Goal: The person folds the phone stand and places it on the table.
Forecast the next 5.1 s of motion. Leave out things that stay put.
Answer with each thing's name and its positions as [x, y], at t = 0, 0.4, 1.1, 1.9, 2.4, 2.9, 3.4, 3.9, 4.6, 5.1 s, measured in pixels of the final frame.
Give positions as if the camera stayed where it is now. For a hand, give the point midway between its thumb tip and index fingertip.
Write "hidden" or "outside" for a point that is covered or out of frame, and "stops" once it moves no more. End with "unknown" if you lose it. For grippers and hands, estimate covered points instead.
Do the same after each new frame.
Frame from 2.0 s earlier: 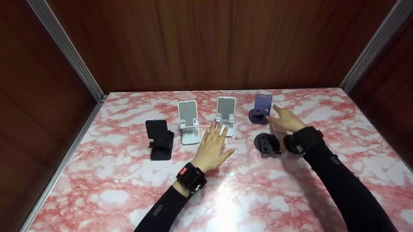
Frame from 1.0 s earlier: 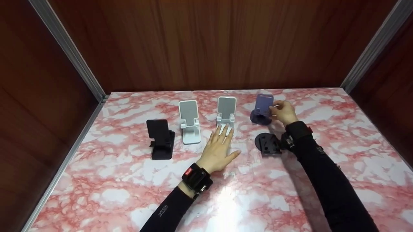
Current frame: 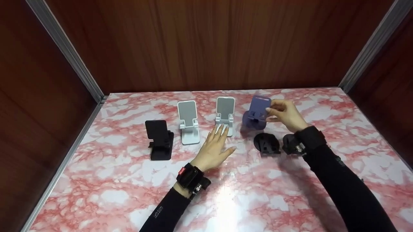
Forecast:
purple phone stand: [257, 113] [246, 120] [236, 130] [235, 133] [236, 134] [238, 133] [241, 134] [242, 136] [241, 134] [238, 133]
left hand: [234, 134] [230, 130] [224, 128] [224, 130] [226, 130] [226, 127] [230, 124] [233, 126] [231, 128] [230, 129]
right hand: [270, 108] [259, 114] [249, 125] [250, 131] [252, 134] [254, 133] [256, 135] [254, 136] [256, 131] [250, 129]

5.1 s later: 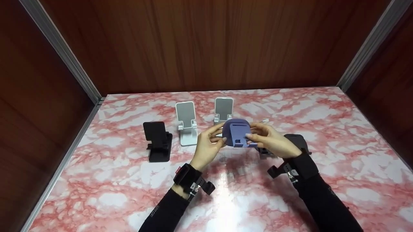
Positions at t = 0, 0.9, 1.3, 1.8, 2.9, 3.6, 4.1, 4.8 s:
purple phone stand: [237, 133] [237, 138] [237, 139] [237, 141] [236, 142] [234, 142] [235, 147] [239, 144]
left hand: [228, 129] [235, 135] [234, 136] [234, 137] [234, 140] [232, 139] [233, 142] [238, 141]
right hand: [248, 130] [247, 132] [246, 134] [245, 136] [244, 138] [245, 132] [253, 124] [256, 123]

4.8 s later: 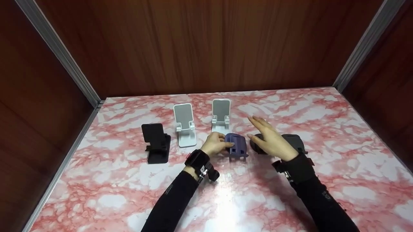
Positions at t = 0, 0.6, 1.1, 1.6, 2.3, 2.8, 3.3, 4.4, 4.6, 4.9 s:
left hand: [235, 142] [233, 142] [232, 145] [226, 127] [218, 106] [219, 109] [218, 105] [218, 103] [219, 107] [220, 112]

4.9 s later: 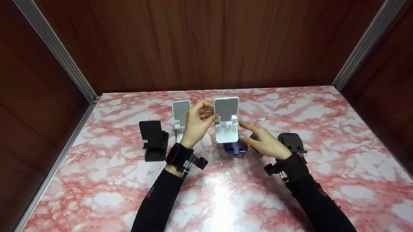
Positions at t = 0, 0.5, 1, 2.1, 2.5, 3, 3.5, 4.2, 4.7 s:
white phone stand: [226, 120] [227, 127] [223, 130] [220, 131] [223, 132] [223, 133] [226, 130] [229, 126] [229, 125]
left hand: [220, 110] [220, 117] [218, 118] [214, 117] [217, 120] [217, 121] [219, 125] [217, 116] [223, 123]
right hand: [243, 126] [234, 135] [231, 139] [229, 141] [230, 139] [231, 138] [238, 127] [240, 128] [242, 128]

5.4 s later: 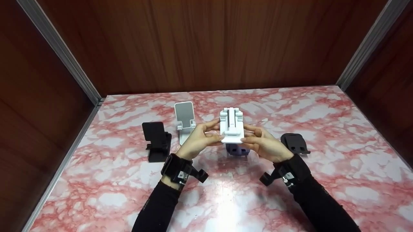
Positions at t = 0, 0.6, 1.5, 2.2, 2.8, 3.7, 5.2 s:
white phone stand: [232, 126] [222, 122] [212, 138] [212, 144] [212, 145] [208, 147] [208, 147]
left hand: [225, 126] [216, 123] [210, 135] [209, 142] [209, 147] [199, 116] [183, 112]
right hand: [243, 130] [245, 127] [252, 123] [251, 123] unknown

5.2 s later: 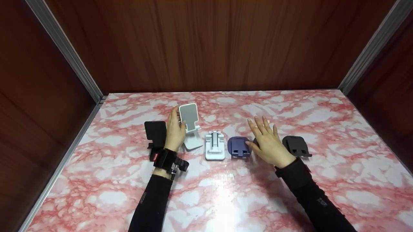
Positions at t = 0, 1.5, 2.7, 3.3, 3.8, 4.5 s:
white phone stand: [190, 126] [222, 131] [222, 133] stops
left hand: [185, 112] [217, 113] [221, 115] stops

